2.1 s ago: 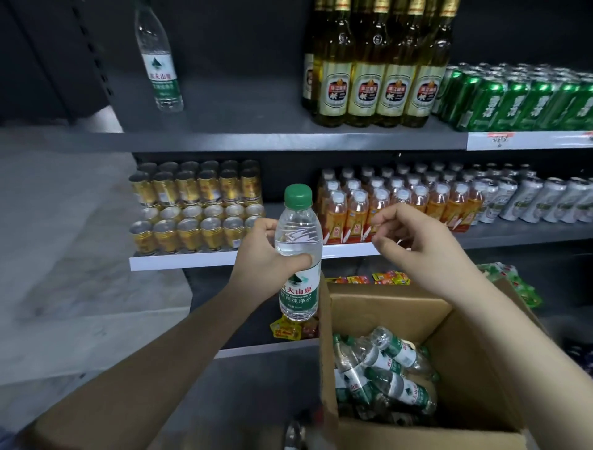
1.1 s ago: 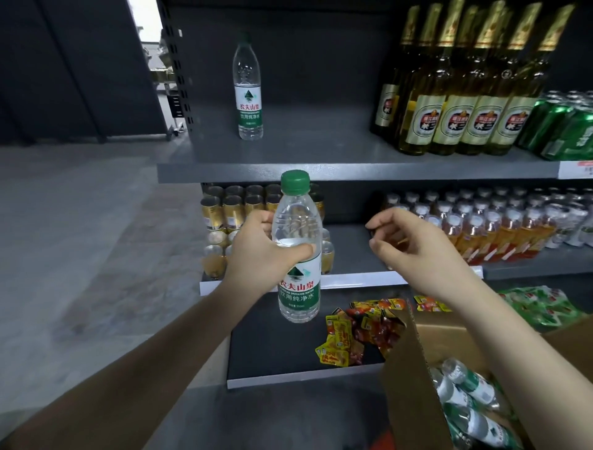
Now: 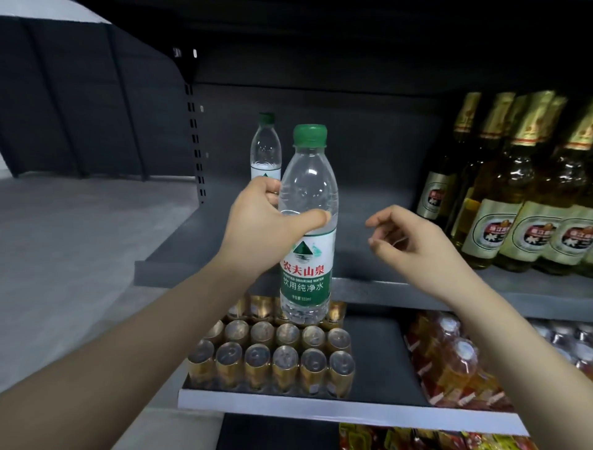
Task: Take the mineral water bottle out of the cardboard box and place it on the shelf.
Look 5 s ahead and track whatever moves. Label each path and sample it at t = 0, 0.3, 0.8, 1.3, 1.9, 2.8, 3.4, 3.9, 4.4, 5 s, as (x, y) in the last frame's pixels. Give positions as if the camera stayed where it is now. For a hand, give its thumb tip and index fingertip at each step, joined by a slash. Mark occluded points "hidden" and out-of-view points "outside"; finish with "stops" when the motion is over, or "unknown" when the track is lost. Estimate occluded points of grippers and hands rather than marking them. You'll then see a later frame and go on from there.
clear water bottle with green cap: (308, 227) (309, 194) (307, 186) (304, 193) (306, 196) (307, 197) (303, 190) (301, 182) (300, 175) (297, 171)
left hand: (326, 212)/(298, 190) (328, 185)/(302, 166) (326, 179)/(300, 162) (326, 187)/(296, 171) (295, 222)/(285, 197) (267, 237)/(268, 226) (267, 235)/(270, 226) (265, 233)/(268, 224) (267, 230)/(272, 220) (269, 228)/(273, 219)
right hand: (366, 241)/(364, 228) (362, 224)/(360, 211) (351, 214)/(350, 202) (345, 218)/(344, 206) (327, 232)/(330, 213) (298, 248)/(313, 210) (299, 240)/(310, 209) (295, 227)/(308, 204) (295, 215)/(310, 198) (293, 210)/(308, 194)

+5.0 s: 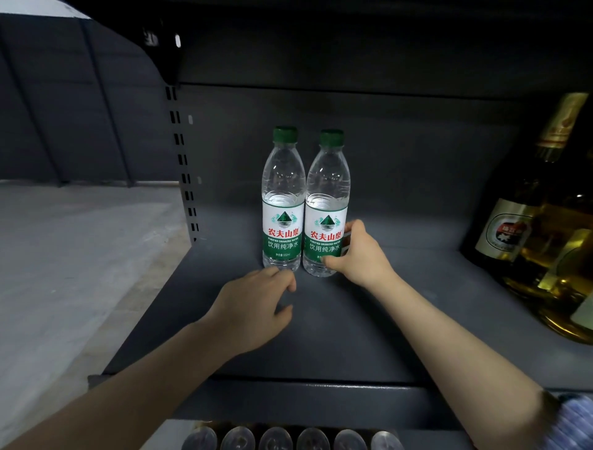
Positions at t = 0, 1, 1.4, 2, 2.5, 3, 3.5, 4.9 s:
left hand: (294, 296)/(298, 279) (325, 301)/(325, 279) (351, 340)/(349, 312) outside/(362, 439) outside unknown
right hand: (321, 257)/(339, 233) (357, 277)/(364, 253) (399, 314)/(402, 288) (434, 408)/(436, 371) outside outside unknown

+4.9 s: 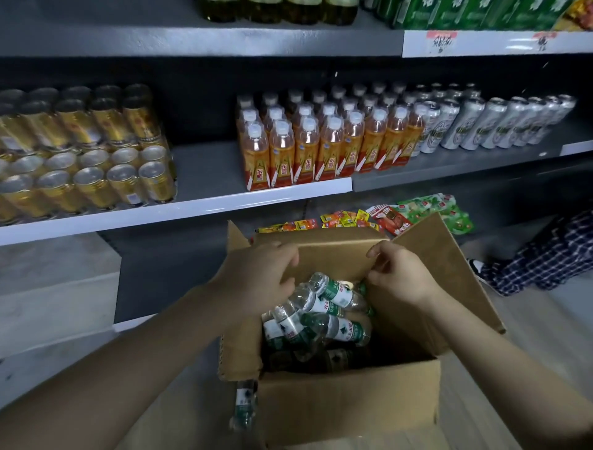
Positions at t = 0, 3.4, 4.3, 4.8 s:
clear water bottle with green cap: (336, 328) (333, 305) (327, 236) (286, 194)
right hand: (367, 275)/(366, 259) (332, 315)/(337, 293) (323, 244)/(336, 217) (284, 193)/(304, 164)

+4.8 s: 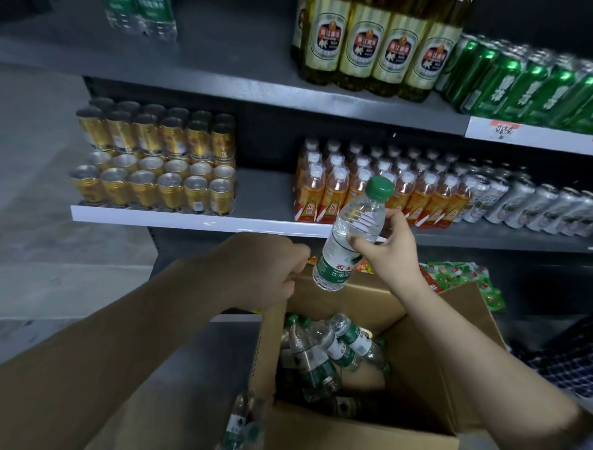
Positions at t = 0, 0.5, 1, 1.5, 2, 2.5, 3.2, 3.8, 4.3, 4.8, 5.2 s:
clear water bottle with green cap: (351, 236) (246, 198) (127, 140) (110, 50) outside outside outside outside outside outside outside
left hand: (301, 271)/(302, 266) (168, 230)/(183, 227) (52, 201)/(75, 196) (56, 133)/(74, 139) (100, 47)/(115, 52) (111, 9)/(122, 11) (123, 11)/(132, 10) outside (172, 7)/outside (168, 11)/outside (151, 21)/(168, 12)
right hand: (347, 235)/(370, 214) (261, 201)/(285, 177) (163, 141)/(190, 118) (141, 55)/(163, 29) outside outside outside (211, 16)/outside (214, 16)/outside (211, 18)/outside (187, 27)/outside

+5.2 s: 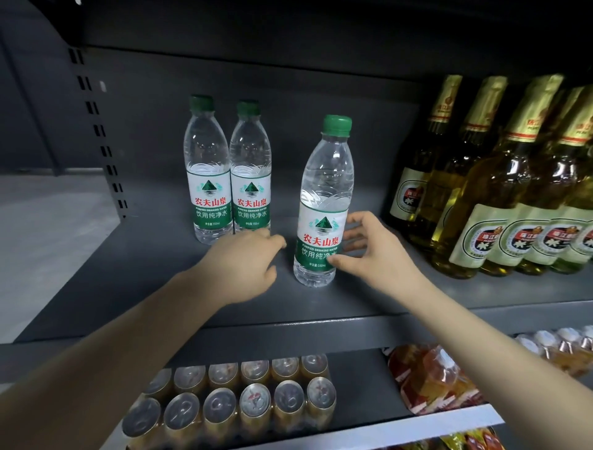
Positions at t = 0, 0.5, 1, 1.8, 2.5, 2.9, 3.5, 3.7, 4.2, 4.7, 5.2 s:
clear water bottle with green cap: (324, 202) (324, 202) (315, 192) (298, 177) (294, 175) stops
left hand: (275, 255)/(286, 233) (252, 268)/(261, 251) (249, 262)/(258, 244) (250, 251)/(264, 235) (250, 252)/(263, 236) (254, 251)/(266, 237) (270, 272)/(280, 248) (264, 291)/(275, 266) (234, 400)/(260, 355) outside outside
right hand: (325, 259)/(338, 222) (313, 260)/(335, 226) (305, 248)/(325, 216) (294, 226)/(308, 202) (291, 223)/(303, 197) (304, 227)/(315, 203) (328, 257)/(324, 226) (325, 273)/(321, 240) (334, 340)/(327, 293) outside/(386, 410) outside

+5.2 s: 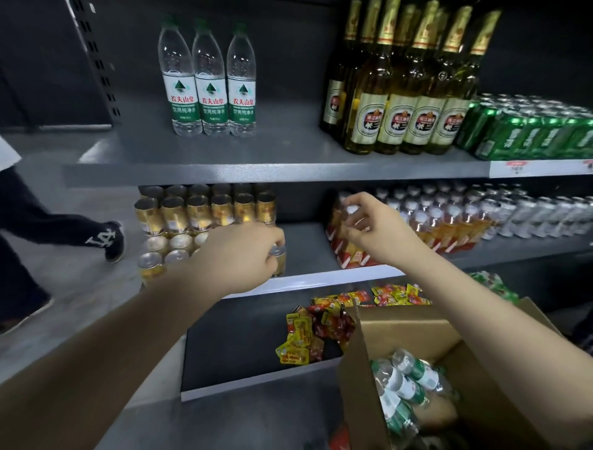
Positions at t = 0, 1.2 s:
left hand: (274, 242)/(286, 235) (448, 310)/(446, 298)
right hand: (343, 227)/(340, 200) (484, 310)/(476, 290)

